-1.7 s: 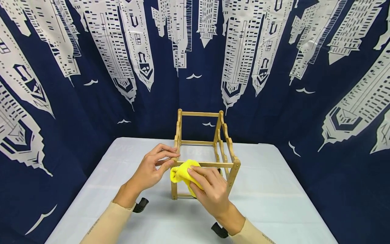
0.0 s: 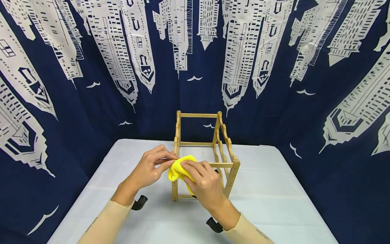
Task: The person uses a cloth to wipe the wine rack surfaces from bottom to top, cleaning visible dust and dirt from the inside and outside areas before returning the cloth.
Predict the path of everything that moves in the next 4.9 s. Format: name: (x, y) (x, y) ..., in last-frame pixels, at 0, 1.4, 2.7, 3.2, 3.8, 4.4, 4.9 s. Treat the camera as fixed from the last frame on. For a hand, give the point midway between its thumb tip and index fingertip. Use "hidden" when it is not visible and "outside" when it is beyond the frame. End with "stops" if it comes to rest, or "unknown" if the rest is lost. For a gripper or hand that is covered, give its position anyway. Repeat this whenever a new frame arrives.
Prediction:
wooden wine rack: (202, 154) (201, 154) (200, 154) (200, 154) (191, 155) (187, 154) (192, 154)
yellow cloth with black trim: (183, 172) (237, 210) (249, 201) (247, 196) (244, 188) (238, 184) (235, 182)
left hand: (180, 162) (182, 165) (233, 166) (236, 164) (222, 167) (200, 170) (186, 168)
right hand: (188, 169) (236, 199) (250, 188) (248, 182) (248, 176) (243, 173) (242, 171)

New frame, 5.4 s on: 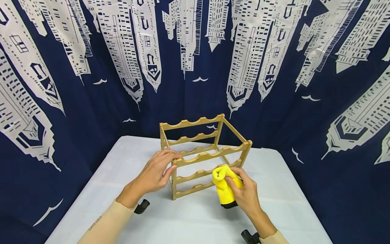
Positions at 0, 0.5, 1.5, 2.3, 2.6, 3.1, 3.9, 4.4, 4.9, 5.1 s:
wooden wine rack: (203, 153) (208, 155) stops
yellow cloth with black trim: (225, 186) (217, 188) (179, 192) (178, 195) (179, 195) (174, 201) (191, 201) (205, 201) (215, 202) (218, 202)
left hand: (183, 162) (181, 158) (178, 154) (175, 155) stops
right hand: (231, 174) (221, 178) (181, 184) (178, 187) (179, 188) (175, 191) (194, 191) (206, 191) (217, 191) (220, 192)

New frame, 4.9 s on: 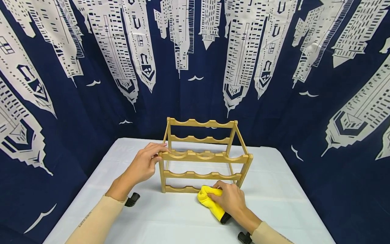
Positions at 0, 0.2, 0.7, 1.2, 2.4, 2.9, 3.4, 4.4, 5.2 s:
yellow cloth with black trim: (213, 203) (215, 203) (221, 203) (228, 204) (192, 190) (169, 185) (172, 186) (201, 185) (217, 186)
right hand: (215, 192) (218, 192) (223, 195) (229, 194) (194, 183) (172, 177) (176, 177) (206, 176) (223, 177)

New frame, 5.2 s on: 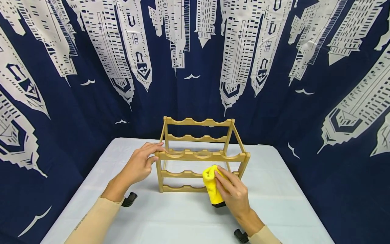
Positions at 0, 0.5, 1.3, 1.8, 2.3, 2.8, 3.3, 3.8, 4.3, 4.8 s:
yellow cloth with black trim: (214, 185) (232, 188) (213, 182) (176, 172) (165, 168) (164, 164) (163, 168) (173, 167) (182, 166) (206, 166)
right hand: (220, 176) (237, 178) (219, 175) (180, 167) (168, 162) (169, 165) (165, 170) (176, 168) (185, 165) (209, 167)

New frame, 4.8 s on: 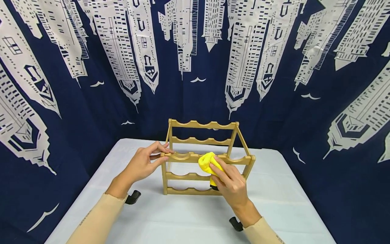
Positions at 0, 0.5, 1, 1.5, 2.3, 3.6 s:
yellow cloth with black trim: (211, 168) (229, 168) (246, 167) (254, 176) (245, 200) (263, 185)
right hand: (215, 168) (233, 167) (252, 164) (259, 169) (245, 194) (266, 181)

